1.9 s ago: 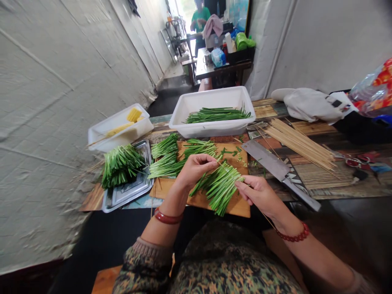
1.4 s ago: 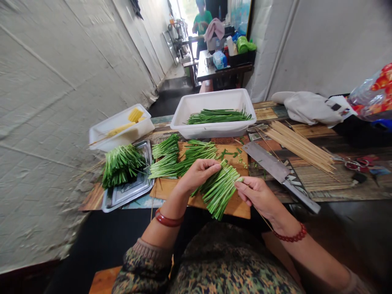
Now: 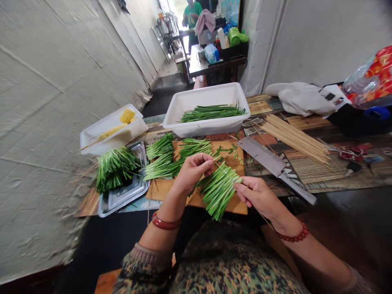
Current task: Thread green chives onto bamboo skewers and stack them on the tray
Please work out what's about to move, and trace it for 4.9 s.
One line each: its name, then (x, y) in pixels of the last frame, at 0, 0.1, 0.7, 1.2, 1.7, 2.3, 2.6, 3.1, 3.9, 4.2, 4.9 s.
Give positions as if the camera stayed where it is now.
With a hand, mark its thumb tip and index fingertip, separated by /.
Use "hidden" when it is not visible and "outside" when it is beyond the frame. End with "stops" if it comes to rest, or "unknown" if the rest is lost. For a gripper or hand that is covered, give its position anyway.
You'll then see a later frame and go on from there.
bamboo skewer of green chives: (219, 188) (218, 188) (218, 189) (217, 189) (217, 189) (218, 189) (217, 189) (216, 189) (212, 176) (210, 181) (213, 183)
left hand: (217, 161)/(213, 163) (216, 162)/(213, 164) (214, 164)/(211, 165) (215, 164)/(211, 165) (214, 165)/(210, 165) (214, 164)/(211, 166) (214, 164)/(210, 167) (214, 167)/(210, 170) (213, 172)/(214, 172) (215, 174)/(214, 175) (219, 170)/(214, 176)
right hand: (232, 184)/(241, 199) (231, 183)/(241, 198) (230, 184)/(240, 198) (230, 183)/(240, 198) (230, 183)/(240, 197) (230, 184)/(240, 197) (229, 184)/(239, 197) (228, 183)/(238, 197) (230, 169)/(229, 177) (227, 174)/(229, 182) (237, 184)/(234, 187)

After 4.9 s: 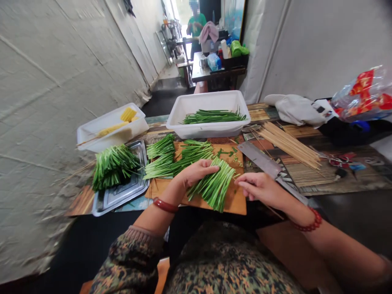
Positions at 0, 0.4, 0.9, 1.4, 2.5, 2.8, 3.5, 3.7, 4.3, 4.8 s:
bamboo skewer of green chives: (217, 182) (222, 181) (226, 172) (226, 172) (226, 177) (228, 176) (220, 183) stops
steel cleaver: (267, 166) (267, 166) (268, 162) (272, 158) (243, 176) (237, 170) (255, 188) (240, 199) (216, 211) (219, 208)
left hand: (223, 169)/(217, 176) (218, 165)/(218, 157) (230, 192)/(228, 172) (230, 193)/(229, 173) (228, 194)/(228, 176) (228, 192)/(229, 176) (201, 176)/(208, 168) (194, 190)/(199, 182) (197, 191)/(201, 191) (198, 188)/(199, 190)
right hand: (238, 184)/(235, 187) (255, 188)/(248, 187) (277, 180)/(273, 171) (285, 180)/(278, 169) (260, 195)/(250, 189) (252, 188)/(247, 189) (269, 209)/(278, 226) (256, 221)/(263, 236) (234, 233)/(223, 223) (235, 230)/(227, 223)

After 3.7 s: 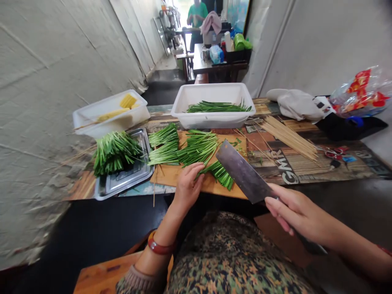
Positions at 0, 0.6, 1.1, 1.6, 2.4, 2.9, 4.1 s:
bamboo skewer of green chives: (223, 173) (223, 173) (223, 173) (223, 173) (223, 173) (232, 165) (238, 153)
steel cleaver: (250, 179) (227, 191) (227, 190) (239, 180) (282, 150) (270, 149) (267, 157)
left hand: (202, 174)/(206, 167) (203, 176)/(207, 177) (203, 174)/(204, 176) (199, 175)/(200, 177) (225, 138)/(225, 141) (223, 160)/(218, 159) (232, 146)/(232, 141)
right hand: (265, 199)/(270, 212) (243, 210)/(231, 203) (242, 209)/(234, 204) (257, 205)/(255, 213) (290, 171)/(283, 163) (278, 167)/(273, 160) (259, 164)/(251, 167)

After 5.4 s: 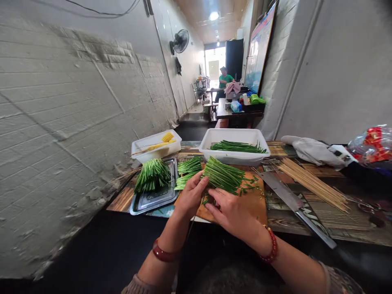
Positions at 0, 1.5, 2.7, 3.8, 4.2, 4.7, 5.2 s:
bamboo skewer of green chives: (223, 175) (211, 190) (214, 192) (221, 195) (222, 196) (217, 191) (221, 188)
left hand: (210, 178)/(215, 171) (196, 188)/(196, 194) (204, 184)/(199, 189) (207, 184)/(203, 190) (205, 184)/(206, 190) (205, 190)/(202, 189) (190, 190)/(187, 191)
right hand: (208, 205)/(203, 200) (205, 183)/(208, 186) (213, 184)/(213, 188) (219, 185)/(218, 189) (217, 186)/(216, 190) (216, 183)/(214, 185) (222, 182)/(221, 182)

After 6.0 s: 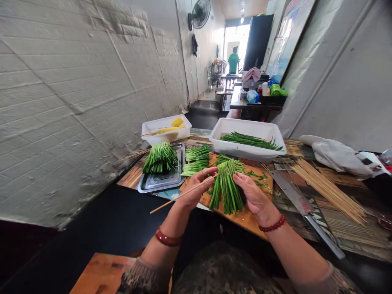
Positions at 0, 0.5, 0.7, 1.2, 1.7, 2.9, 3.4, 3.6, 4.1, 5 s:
bamboo skewer of green chives: (227, 184) (227, 186) (227, 192) (228, 191) (230, 198) (225, 202) (225, 204) stops
left hand: (216, 179)/(218, 171) (233, 181)/(226, 175) (232, 181)/(228, 178) (231, 184)/(225, 180) (218, 174)/(225, 172) (217, 175)/(215, 181) (215, 175)/(214, 178) stops
right hand: (232, 177)/(227, 177) (225, 179)/(228, 172) (239, 177)/(230, 181) (233, 193)/(233, 192) (238, 194)/(241, 202) (236, 198)/(242, 207) (234, 199)/(240, 208) (233, 198)/(240, 208) (232, 198)/(239, 208) (231, 201)/(236, 210)

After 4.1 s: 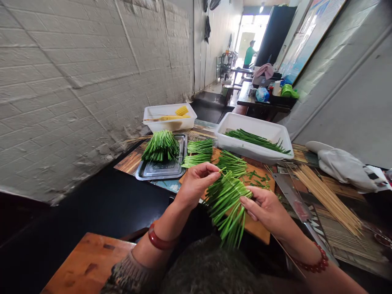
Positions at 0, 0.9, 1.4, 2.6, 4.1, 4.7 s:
bamboo skewer of green chives: (228, 203) (228, 204) (228, 204) (229, 204) (224, 205) (212, 189)
left hand: (223, 175)/(220, 175) (222, 174)/(219, 175) (223, 175)/(219, 176) (221, 175)/(217, 178) (222, 183)/(216, 188) (216, 179)/(212, 183)
right hand: (238, 197)/(244, 208) (237, 200)/(241, 211) (237, 199)/(237, 208) (239, 199)/(242, 210) (232, 201)/(235, 211) (236, 193)/(229, 194)

